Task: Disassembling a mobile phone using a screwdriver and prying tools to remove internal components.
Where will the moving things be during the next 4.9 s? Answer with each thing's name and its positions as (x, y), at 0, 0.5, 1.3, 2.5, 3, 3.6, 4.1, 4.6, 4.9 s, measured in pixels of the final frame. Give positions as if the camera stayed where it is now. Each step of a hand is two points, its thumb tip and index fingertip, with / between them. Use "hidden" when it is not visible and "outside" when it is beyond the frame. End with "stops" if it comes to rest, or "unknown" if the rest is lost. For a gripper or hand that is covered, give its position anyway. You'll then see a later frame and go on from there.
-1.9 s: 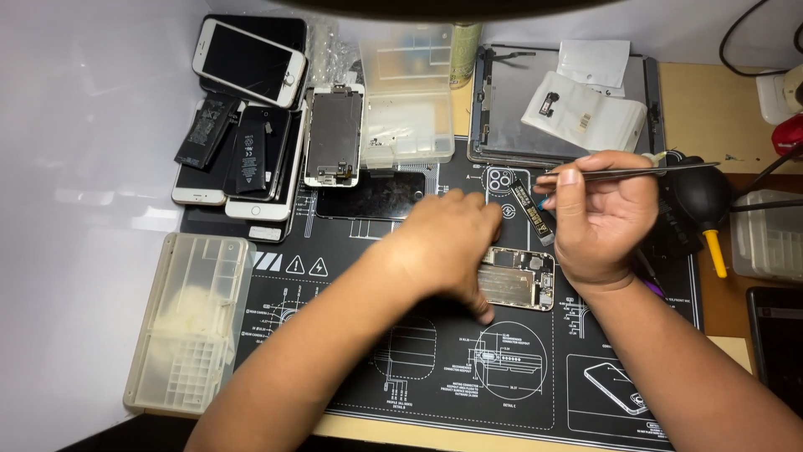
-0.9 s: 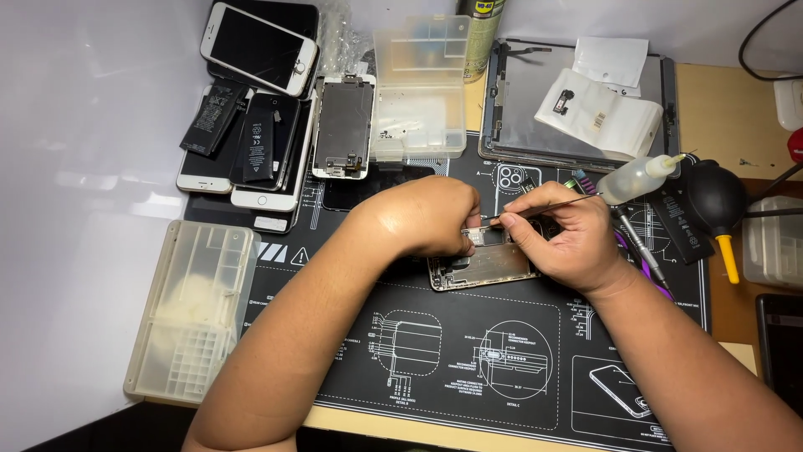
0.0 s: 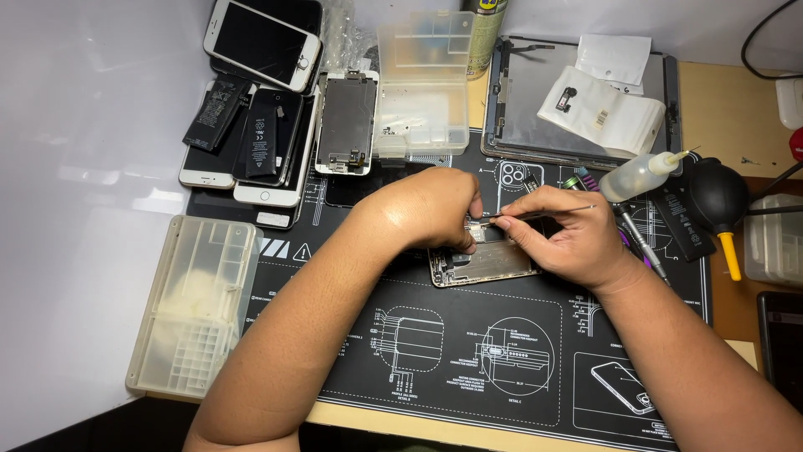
opened phone chassis: (486, 252) (485, 253) (486, 252) (485, 253) (487, 253) (495, 262) (486, 278) stops
black tweezers: (537, 213) (528, 195) (525, 189) (530, 234) (537, 244) (552, 237) (519, 258) stops
left hand: (469, 250)/(467, 220) (473, 257)/(465, 196) (471, 255)/(464, 200) (472, 256)/(468, 201) (470, 258)/(468, 214) (486, 234)/(480, 237) (472, 246)/(461, 251) (467, 232)/(451, 245) (474, 242)/(459, 249)
right hand: (502, 217)/(506, 215) (495, 211)/(497, 204) (496, 207)/(494, 195) (491, 226)/(494, 228) (497, 233)/(506, 237) (539, 218)/(520, 212) (498, 243)/(518, 246) (498, 248)/(516, 253) (497, 248)/(518, 254)

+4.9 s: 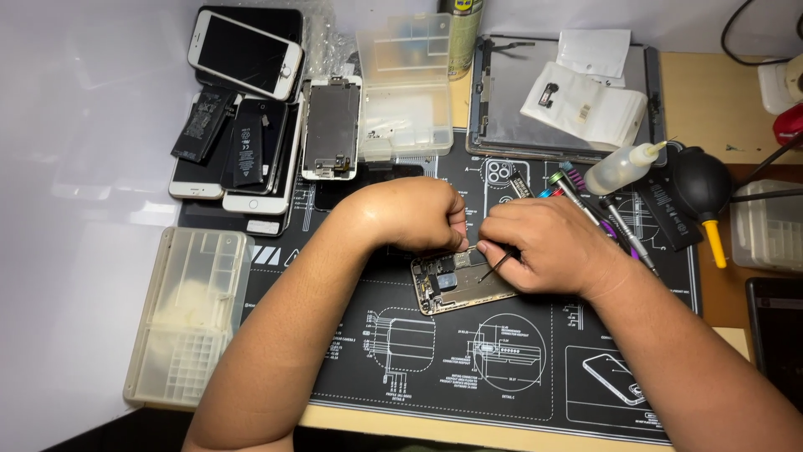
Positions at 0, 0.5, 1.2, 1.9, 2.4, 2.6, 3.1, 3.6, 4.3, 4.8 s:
opened phone chassis: (472, 276) (469, 275) (469, 275) (470, 276) (468, 277) (467, 277) (468, 278) (468, 276) (484, 256) (483, 255)
black tweezers: (506, 257) (504, 257) (499, 255) (498, 256) (497, 258) (497, 258) (493, 259) (509, 306) (532, 288) (538, 292)
left hand: (460, 241)/(446, 249) (453, 184)/(452, 192) (437, 122)/(435, 125) (432, 112)/(426, 120) (424, 119)/(422, 120) (419, 119)/(419, 116) (412, 121)/(418, 136) (416, 132)/(424, 155) (428, 131)/(421, 144) (449, 124)/(444, 131)
right hand: (483, 246)/(504, 250) (484, 242)/(500, 248) (482, 243)/(491, 246) (480, 243)/(491, 246) (480, 243)/(491, 244) (480, 243)/(494, 245) (480, 244)/(495, 250) (483, 322)/(490, 230) (499, 293)/(517, 223) (505, 290)/(516, 227)

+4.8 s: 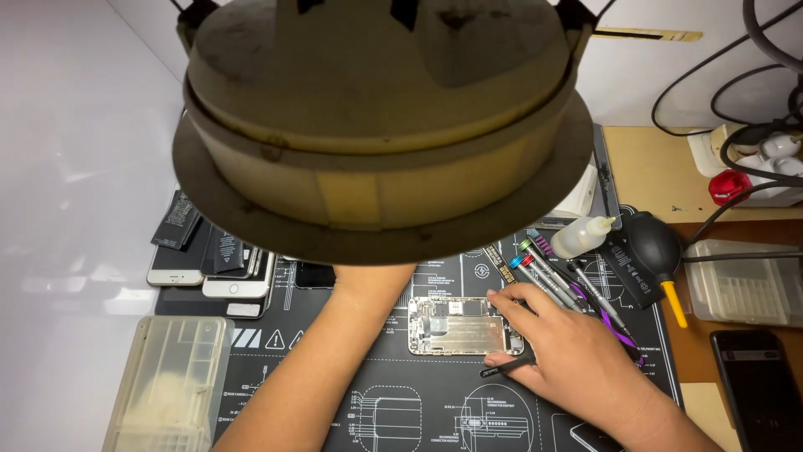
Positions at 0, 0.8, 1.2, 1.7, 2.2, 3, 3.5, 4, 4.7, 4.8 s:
black tweezers: (521, 363) (578, 337) (557, 323) (554, 324) (553, 328) (553, 328) (553, 328) (553, 328) hidden hidden
red-capped precision screwdriver: (552, 286) (552, 286) (552, 286) (552, 286) (552, 286) (552, 286) (552, 286) (553, 287) (539, 299) (526, 305)
left hand: (424, 206)/(419, 214) (465, 324)/(456, 290) (454, 347)/(464, 294) (448, 339)/(461, 301) (449, 339)/(463, 298) (429, 343)/(437, 287) (429, 351)/(438, 285) (429, 340)/(438, 285) (450, 382)/(445, 287) (456, 376)/(440, 288)
right hand: (488, 361)/(494, 296) (553, 340)/(543, 326) (556, 331)/(556, 317) (548, 338)/(556, 318) (569, 306)/(562, 288) (563, 295)/(555, 284) (558, 288)/(557, 285) (553, 284)/(556, 281) (535, 311)/(579, 270) (525, 308)/(562, 268)

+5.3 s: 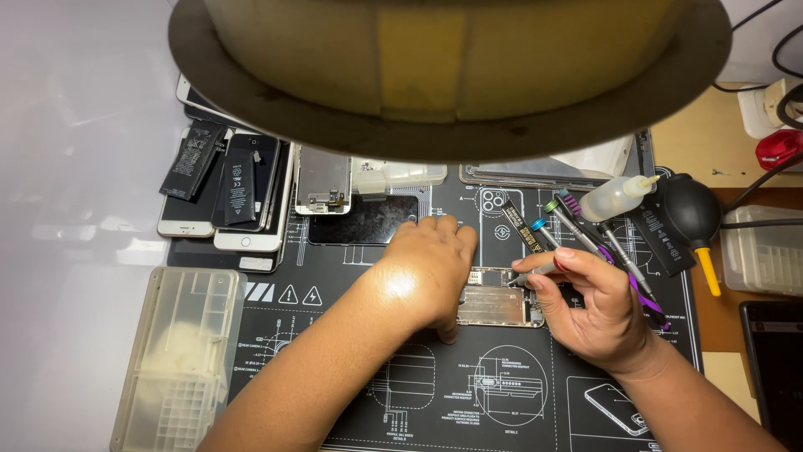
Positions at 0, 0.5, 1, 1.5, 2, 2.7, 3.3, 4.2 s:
left hand: (453, 336)/(458, 246) (448, 335)/(457, 247) (445, 325)/(455, 244) (453, 344)/(460, 241) (452, 345)/(460, 239) (452, 345)/(461, 239) (452, 346)/(460, 240) (444, 322)/(456, 243)
right hand: (533, 275)/(561, 244) (532, 278)/(554, 248) (532, 276)/(556, 246) (519, 288)/(543, 276) (525, 288)/(547, 274) (532, 285)/(549, 257) (529, 285)/(551, 256) (530, 280)/(554, 237)

